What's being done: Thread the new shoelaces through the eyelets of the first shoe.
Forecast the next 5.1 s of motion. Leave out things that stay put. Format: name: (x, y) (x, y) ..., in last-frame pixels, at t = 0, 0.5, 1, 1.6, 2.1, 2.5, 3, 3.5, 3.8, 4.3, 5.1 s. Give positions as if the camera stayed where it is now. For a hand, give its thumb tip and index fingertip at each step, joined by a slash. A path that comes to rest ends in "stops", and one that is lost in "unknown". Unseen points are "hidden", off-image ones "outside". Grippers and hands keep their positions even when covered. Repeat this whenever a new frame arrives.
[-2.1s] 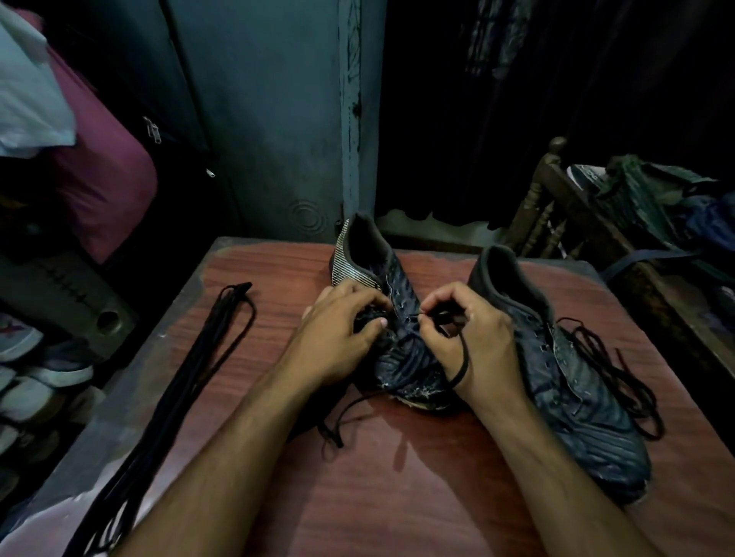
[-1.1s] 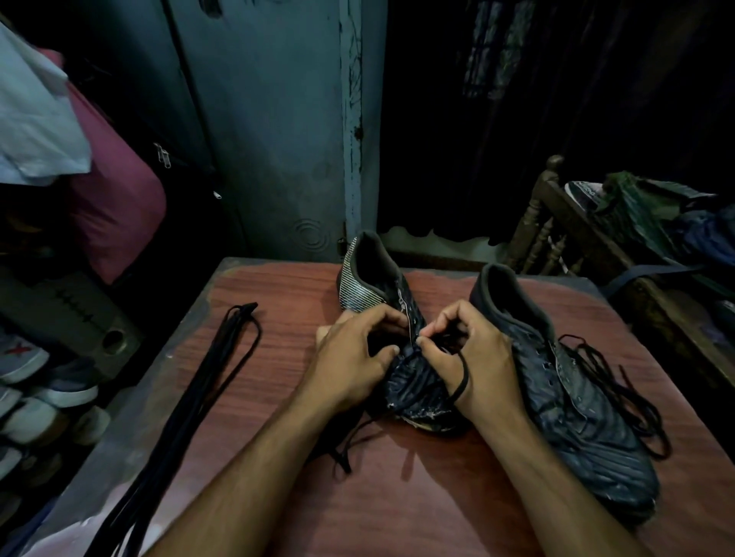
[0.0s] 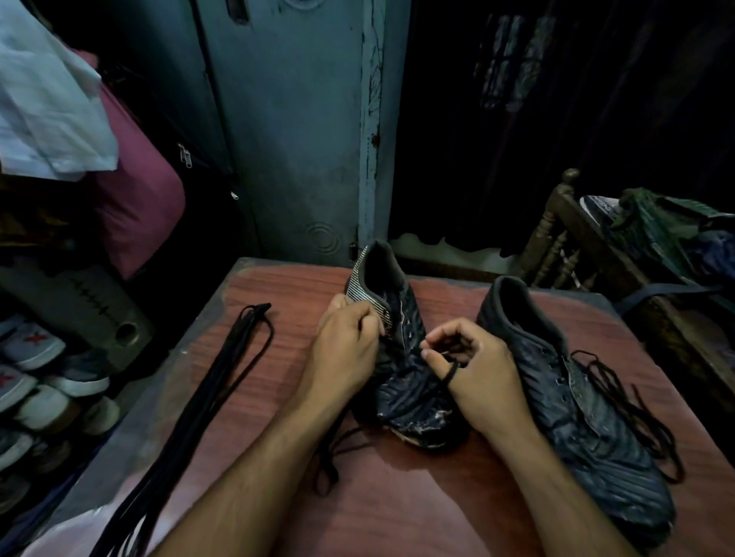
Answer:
black shoelace: (449, 373) (369, 338) (372, 355) (423, 353) (425, 358) (428, 357) (424, 360) (412, 356) (412, 356) (408, 356) (416, 360)
left hand: (369, 319)/(377, 337) (326, 306)/(329, 314) (338, 290)/(341, 306) (365, 308)/(361, 319) (368, 314)/(366, 315) (378, 345)/(378, 343) (391, 342)/(392, 344) (384, 325)/(384, 337) (369, 325)/(367, 331) (375, 336)/(392, 335) (411, 366)/(413, 348)
right hand: (423, 354)/(428, 347) (413, 354)/(420, 355) (418, 354)/(416, 354) (422, 348)/(413, 346) (422, 345)/(416, 345) (424, 350)/(416, 345) (426, 358)/(417, 350) (427, 357)/(425, 358) (421, 368)/(426, 360) (421, 352)/(427, 352) (423, 353)/(428, 346)

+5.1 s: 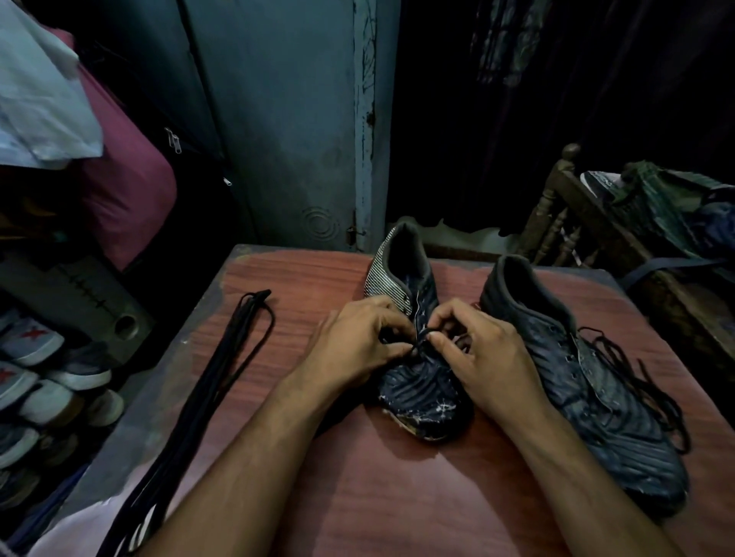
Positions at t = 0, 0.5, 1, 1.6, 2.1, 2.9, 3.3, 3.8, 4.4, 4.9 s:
dark sports shoe with white patterned side: (413, 331) (411, 331) (410, 331) (408, 332) (403, 329) (378, 355) (370, 360) (383, 344) (392, 340) (391, 344)
black shoelace: (420, 342) (423, 344) (419, 343) (413, 344) (410, 341) (382, 357) (377, 364) (406, 358) (447, 414) (396, 327)
left hand: (416, 348)/(417, 331) (399, 315)/(394, 320) (386, 313)/(411, 325) (399, 327)/(398, 328) (378, 314)/(376, 308) (365, 286)/(366, 289) (347, 277)/(352, 273) (365, 290)/(364, 260) (373, 308)/(367, 265) (376, 305)/(360, 252)
right hand: (427, 335)/(433, 328) (433, 350)/(435, 339) (428, 351)/(425, 335) (414, 356)/(423, 331) (415, 357)/(422, 331) (389, 378)/(381, 331) (387, 378)/(374, 330) (397, 364)/(404, 342) (418, 356)/(451, 384) (354, 212)/(344, 258)

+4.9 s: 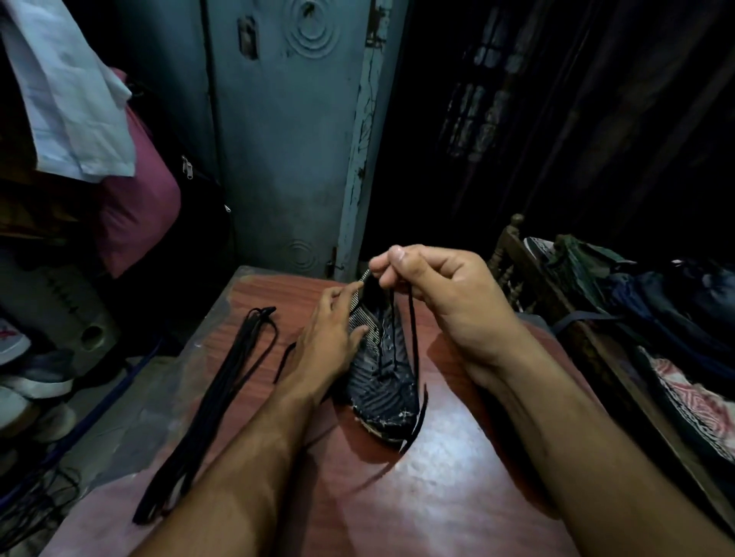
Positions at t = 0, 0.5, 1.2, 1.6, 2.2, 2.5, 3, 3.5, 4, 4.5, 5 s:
dark sports shoe with white patterned side: (379, 358) (380, 364) (382, 357) (382, 357) (382, 357) (383, 355) (385, 337) stops
black shoelace: (412, 327) (281, 285) (374, 282) (380, 345) (423, 393) (364, 367) (364, 353) stops
left hand: (367, 326)/(360, 282) (376, 325)/(356, 285) (367, 290)/(374, 286) (348, 288)/(349, 286) (353, 303)/(358, 294) (363, 313)/(369, 304) (373, 322)/(375, 317) (368, 339)/(377, 323) (374, 344)/(375, 340) stops
right hand: (393, 253)/(380, 282) (318, 242)/(296, 240) (389, 284)/(386, 274) (430, 390)/(430, 380) (447, 444)/(438, 449) (391, 369)/(388, 363) (390, 347)/(394, 344) (387, 345)/(388, 347) (379, 345)/(382, 343) (379, 342)/(380, 336) (380, 345)/(384, 347)

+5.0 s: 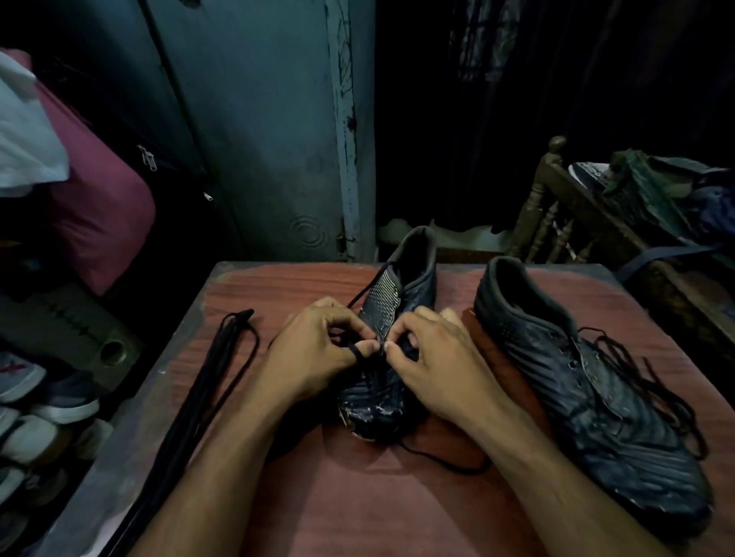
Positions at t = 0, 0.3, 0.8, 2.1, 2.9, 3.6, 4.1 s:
black shoelace: (363, 358) (360, 355) (398, 333) (417, 355) (405, 325) (383, 340) (450, 303)
left hand: (377, 344)/(373, 337) (382, 344)/(379, 327) (379, 339)/(376, 319) (372, 331)/(370, 312) (375, 325)/(372, 313) (368, 318)/(370, 307) (366, 329)/(372, 307)
right hand: (381, 342)/(388, 344) (392, 342)/(400, 345) (426, 313)/(431, 328) (431, 293)/(437, 306) (473, 262)/(447, 290) (417, 310)/(445, 335) (499, 249)/(477, 278)

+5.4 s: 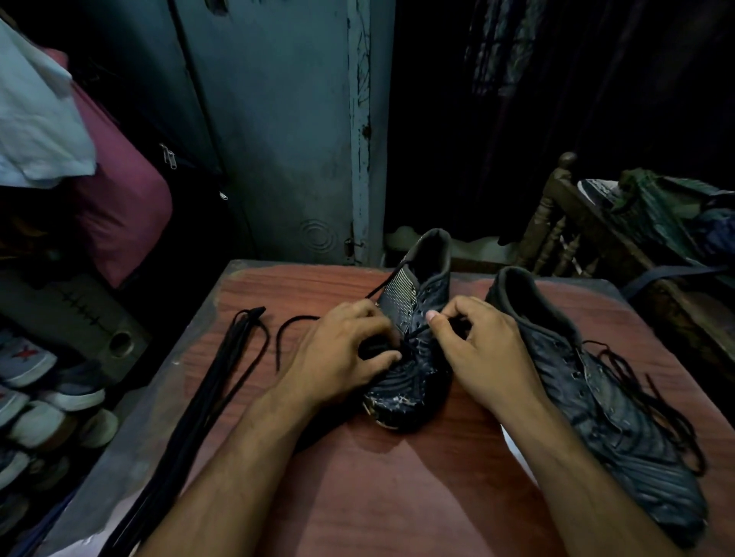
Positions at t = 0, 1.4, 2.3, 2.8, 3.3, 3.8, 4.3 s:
black shoelace: (418, 335) (435, 341) (406, 297) (423, 330) (387, 301) (400, 335) (401, 344)
left hand: (402, 355)/(396, 344) (399, 357)/(408, 314) (385, 301)/(397, 321) (374, 302)/(396, 285) (339, 298)/(328, 306) (415, 343)/(418, 332) (402, 326)/(408, 311)
right hand: (430, 312)/(444, 332) (455, 317)/(479, 367) (432, 268)/(464, 332) (438, 281)/(478, 336) (441, 275)/(466, 316) (418, 310)/(421, 344) (425, 303)/(434, 344)

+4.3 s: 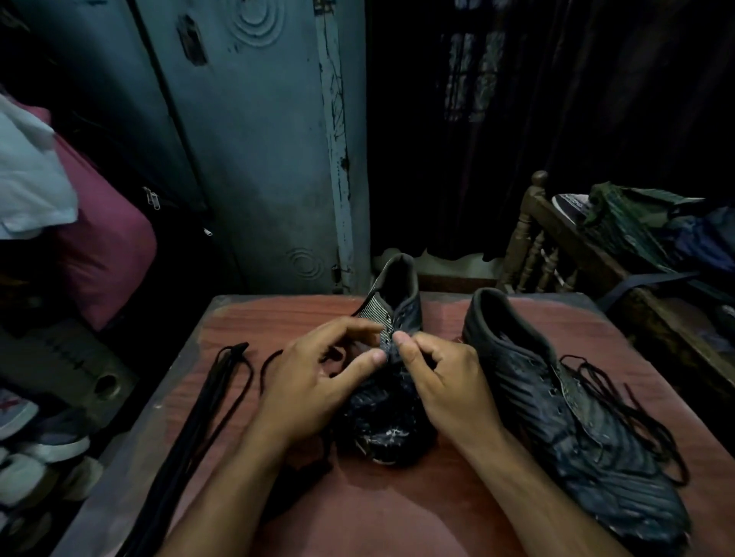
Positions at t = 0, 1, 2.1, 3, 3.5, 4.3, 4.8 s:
dark sports shoe with white patterned side: (389, 359) (384, 364) (386, 374) (383, 375) (383, 374) (379, 370) (380, 369)
black shoelace: (380, 373) (379, 376) (386, 379) (385, 380) (385, 378) (386, 373) (399, 353)
left hand: (378, 356)/(384, 340) (364, 352)/(378, 343) (381, 366)/(380, 365) (378, 360)/(383, 366) (379, 361)/(375, 365) stops
right hand: (400, 331)/(414, 370) (403, 352)/(387, 310) (398, 343)/(413, 322) (394, 362)/(406, 321) (396, 363)/(413, 329) (394, 354)/(404, 360) (412, 331)/(416, 339)

